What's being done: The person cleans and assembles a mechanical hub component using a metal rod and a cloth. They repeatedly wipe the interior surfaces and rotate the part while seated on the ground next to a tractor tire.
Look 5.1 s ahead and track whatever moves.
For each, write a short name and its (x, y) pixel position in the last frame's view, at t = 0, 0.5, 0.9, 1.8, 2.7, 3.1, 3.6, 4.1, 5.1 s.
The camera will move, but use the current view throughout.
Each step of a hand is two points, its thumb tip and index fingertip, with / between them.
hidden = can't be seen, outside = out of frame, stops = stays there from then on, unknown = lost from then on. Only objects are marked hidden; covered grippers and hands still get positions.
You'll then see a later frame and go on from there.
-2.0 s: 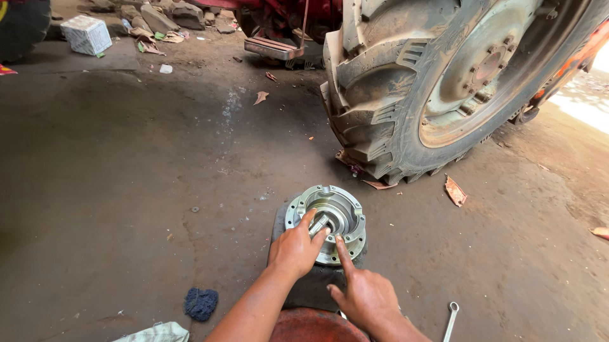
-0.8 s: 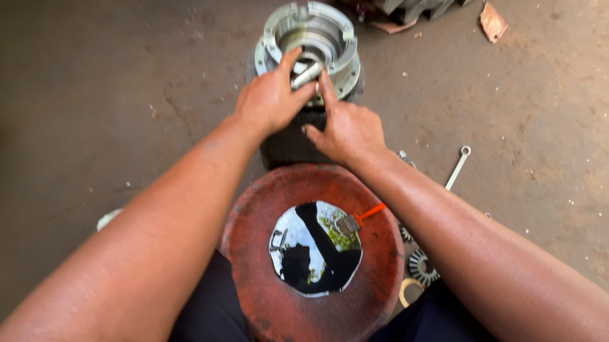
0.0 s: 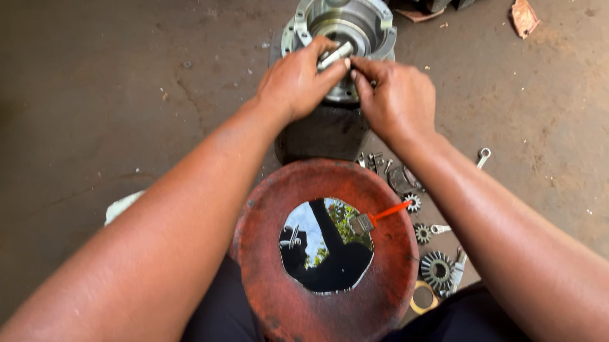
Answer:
round silver hub housing: (340, 43) (337, 44) (339, 39) (335, 48) (329, 53) (334, 59) (336, 64) (335, 70) (335, 70)
short steel pin: (335, 56) (329, 49) (329, 44) (327, 54) (325, 61) (328, 68) (330, 74) stops
left hand: (345, 68)/(332, 47) (340, 58)/(319, 42) (340, 58)/(319, 39) (338, 63)/(320, 46) (338, 69)/(323, 53) (335, 77)/(323, 60) (335, 83)/(324, 68) stops
right hand: (352, 80)/(349, 66) (342, 119)/(354, 52) (338, 125)/(358, 50) (340, 130)/(356, 56) (337, 131)/(350, 59) (343, 133)/(354, 62) (344, 137)/(353, 70) (340, 146)/(354, 74) (343, 139)/(353, 72)

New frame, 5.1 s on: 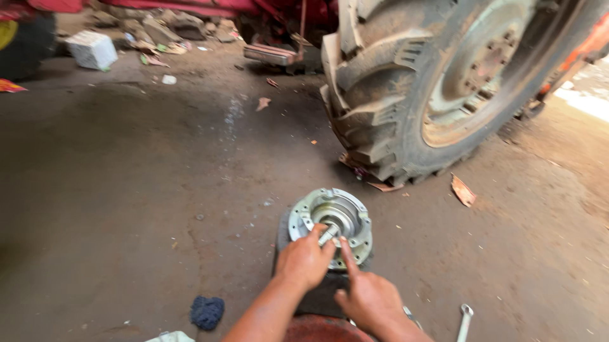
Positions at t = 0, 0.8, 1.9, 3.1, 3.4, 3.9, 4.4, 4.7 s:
right hand: (338, 287)/(344, 229) (339, 287)/(344, 231) (347, 260)/(343, 242) (336, 285)/(346, 230) (335, 290)/(348, 233) (335, 287)/(345, 230) (335, 285)/(345, 235) (336, 281)/(341, 234)

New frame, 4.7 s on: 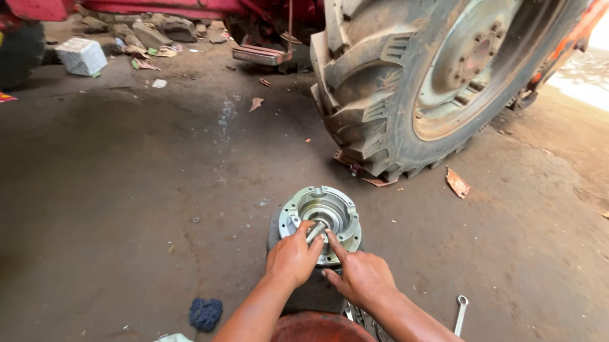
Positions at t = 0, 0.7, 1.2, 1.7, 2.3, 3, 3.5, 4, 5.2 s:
short steel pin: (315, 232) (319, 230) (317, 230) (315, 230) (321, 230) (317, 229) (278, 204) (308, 225) (312, 229)
small dark abrasive cloth: hidden hidden hidden hidden hidden (355, 213) (356, 238) hidden hidden
left hand: (323, 237)/(314, 223) (325, 238)/(316, 224) (324, 236)/(314, 222) (322, 235)/(312, 222) (325, 236)/(317, 220) (324, 235)/(295, 202) (290, 207)/(273, 193) (320, 228)/(306, 214) (320, 232)/(305, 208)
right hand: (330, 278)/(334, 232) (330, 280)/(340, 228) (328, 285)/(338, 232) (329, 249)/(331, 225) (336, 245)/(338, 233) (363, 213)/(363, 215) (363, 242)/(356, 239) (324, 274)/(336, 231) (324, 282)/(334, 231)

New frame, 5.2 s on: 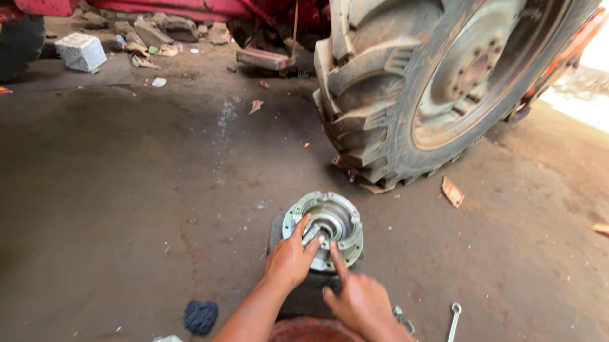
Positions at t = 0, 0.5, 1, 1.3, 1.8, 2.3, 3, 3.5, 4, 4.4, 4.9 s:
right hand: (322, 288)/(331, 237) (324, 286)/(335, 237) (322, 287)/(331, 238) (322, 287)/(332, 234) (315, 288)/(332, 237) (314, 286)/(332, 240) (314, 278)/(334, 228) (318, 288)/(337, 235) (316, 296)/(341, 238) (316, 289)/(334, 233) (320, 288)/(336, 231)

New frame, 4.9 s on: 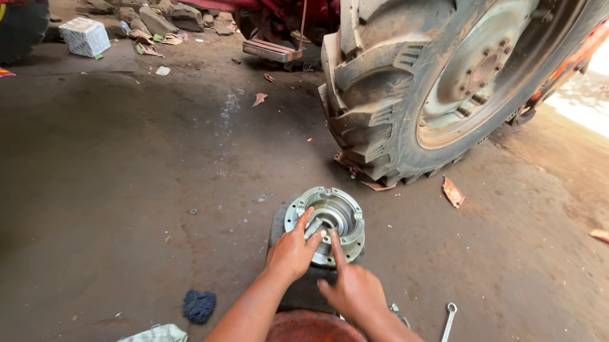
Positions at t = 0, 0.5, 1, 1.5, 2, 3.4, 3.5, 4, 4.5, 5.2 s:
left hand: (321, 233)/(308, 206) (321, 232)/(307, 206) (322, 232)/(307, 206) (321, 233)/(306, 207) (320, 233)/(305, 207) (320, 235)/(306, 208) (320, 234)/(305, 208) (319, 235)/(304, 209) (322, 234)/(307, 209) (314, 220)/(302, 198)
right hand: (321, 285)/(338, 229) (325, 270)/(336, 240) (331, 259)/(338, 242) (347, 266)/(343, 254) (339, 282)/(346, 249) (338, 300)/(351, 251) (336, 295)/(355, 250) (338, 280)/(340, 254) (359, 220)/(359, 216) (368, 229)/(369, 236)

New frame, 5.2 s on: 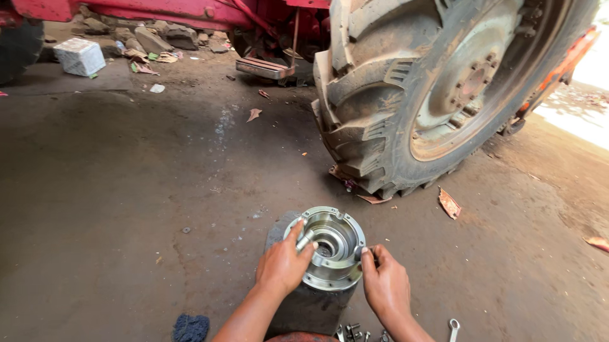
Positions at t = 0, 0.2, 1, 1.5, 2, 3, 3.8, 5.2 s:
round silver hub housing: (324, 248) (333, 247) (355, 259) stops
short steel pin: (305, 240) (302, 225) hidden hidden hidden hidden hidden hidden
small dark abrasive cloth: (360, 253) (377, 264) (379, 274) (373, 279) (372, 255) (414, 246) hidden hidden
steel shaft with center block: hidden hidden hidden outside (344, 331) (363, 312) (340, 274) (346, 274)
left hand: (312, 244)/(299, 221) (305, 229)/(302, 219) outside outside (334, 341)/outside (340, 310)/(343, 299) (349, 282)/(352, 277) (353, 287)/(348, 261)
right hand: (367, 252)/(368, 259) (382, 260)/(372, 260) (385, 280)/(381, 283) (374, 281)/(373, 286) (376, 262)/(372, 258) (418, 255)/(411, 248) (362, 305)/(354, 261) (366, 256)/(356, 247)

